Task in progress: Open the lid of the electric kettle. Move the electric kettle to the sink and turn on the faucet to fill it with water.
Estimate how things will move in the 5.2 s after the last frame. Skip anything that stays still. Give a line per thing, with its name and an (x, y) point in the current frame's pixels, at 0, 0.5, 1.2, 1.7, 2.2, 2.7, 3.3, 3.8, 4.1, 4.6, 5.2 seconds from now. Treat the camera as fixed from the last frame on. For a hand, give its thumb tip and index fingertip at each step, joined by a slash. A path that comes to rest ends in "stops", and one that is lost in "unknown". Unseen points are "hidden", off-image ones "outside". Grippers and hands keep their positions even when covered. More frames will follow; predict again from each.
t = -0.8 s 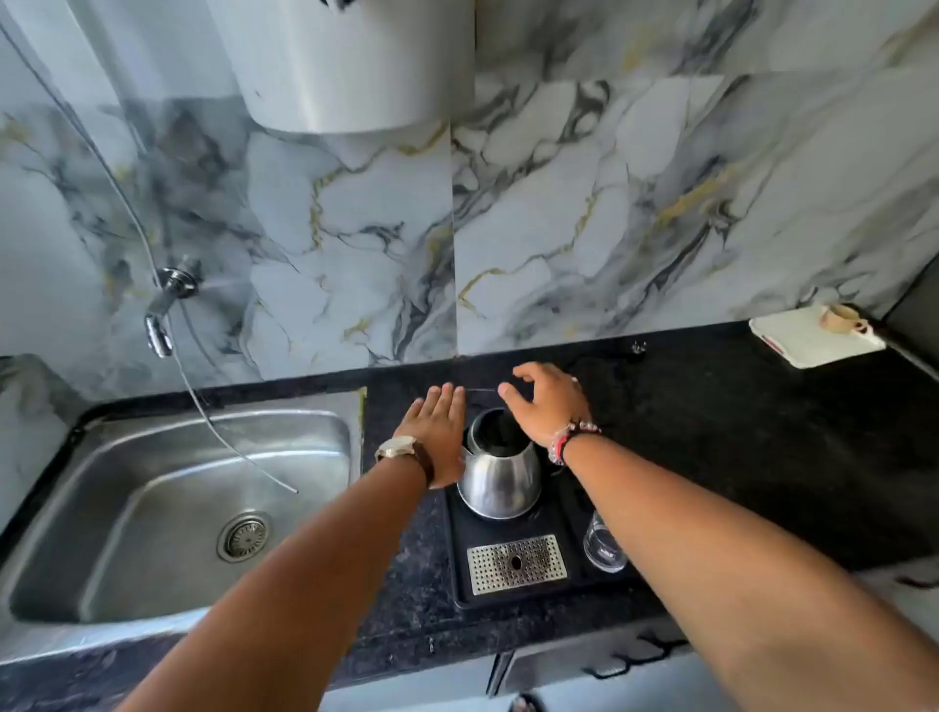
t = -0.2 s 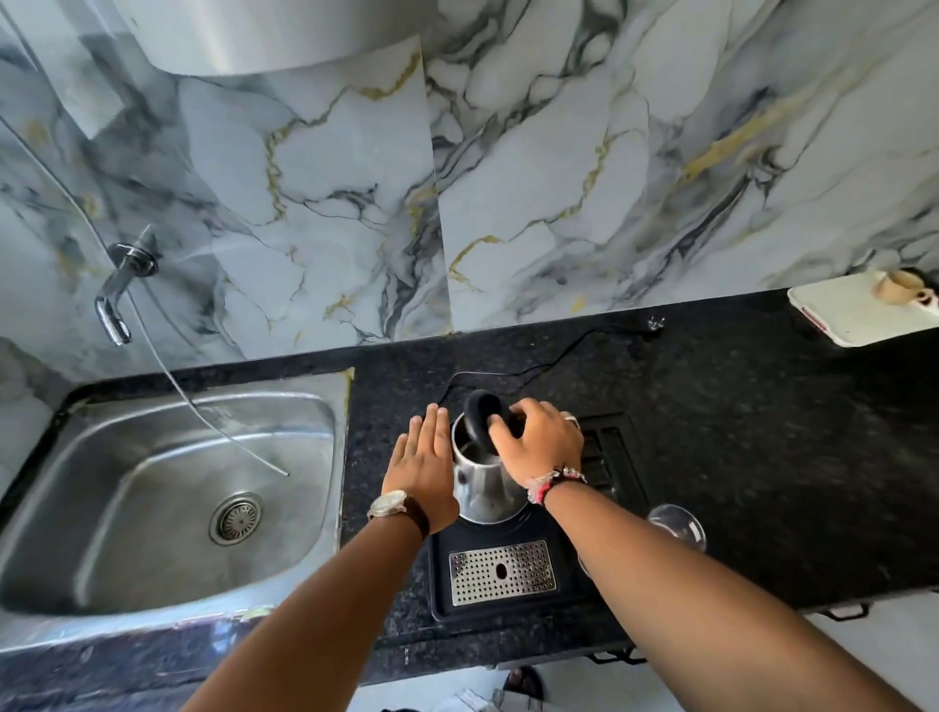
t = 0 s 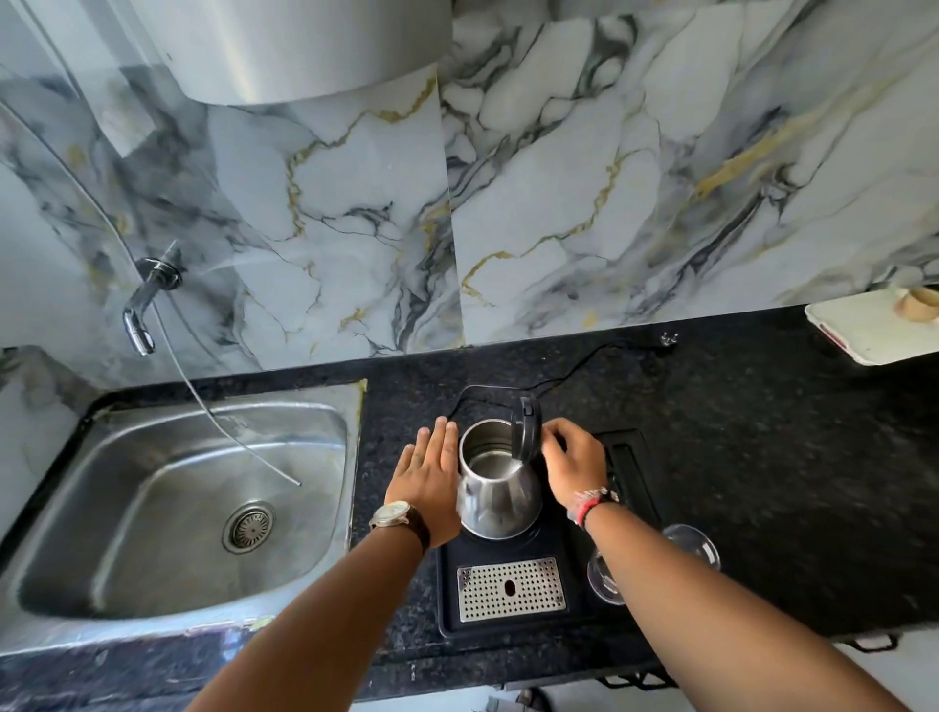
steel electric kettle with black lid: (497, 483) (480, 477) (233, 452) (159, 425) (156, 396) (153, 396) (155, 402) stops
chrome faucet tap: (138, 329) (138, 329) (138, 329) (138, 329) (146, 322) (160, 338) (160, 338) (160, 338) (160, 338) (149, 335) (138, 333)
left hand: (450, 493)/(445, 423) (432, 489)/(424, 421) (215, 456)/(192, 389) (141, 426)/(137, 378) (148, 330)/(122, 342) (109, 349)/(136, 333) (143, 408)/(128, 356) (139, 408)/(128, 356) (132, 412)/(129, 360) (128, 332)/(145, 335) (117, 350)/(136, 341)
right hand: (542, 429)/(537, 446) (528, 412)/(539, 450) (303, 384)/(304, 420) (213, 370)/(216, 399) (213, 345)/(207, 368) (213, 352)/(206, 373) (216, 357)/(210, 380) (215, 357)/(208, 379) stops

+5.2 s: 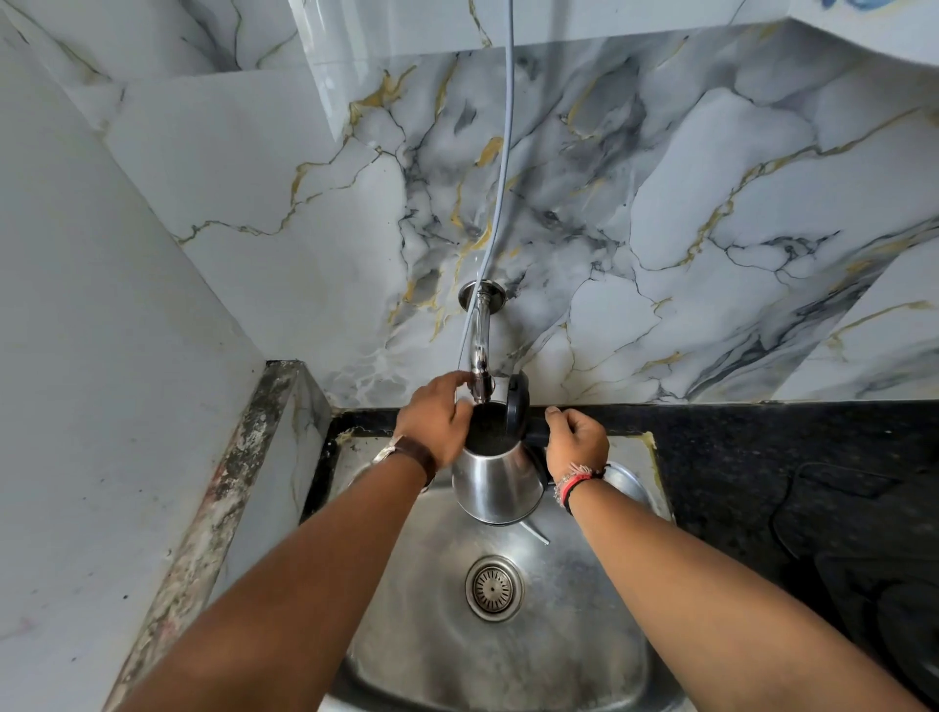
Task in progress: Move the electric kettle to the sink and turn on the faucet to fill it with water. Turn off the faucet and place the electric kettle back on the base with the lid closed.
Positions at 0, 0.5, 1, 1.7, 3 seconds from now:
steel electric kettle with black lid: (496, 468) (562, 514) (898, 626) outside outside
left hand: (470, 398)/(467, 382) (523, 520)/(505, 435) (804, 608)/(806, 508) outside outside
right hand: (551, 410)/(554, 442) (629, 452)/(623, 486) outside outside outside

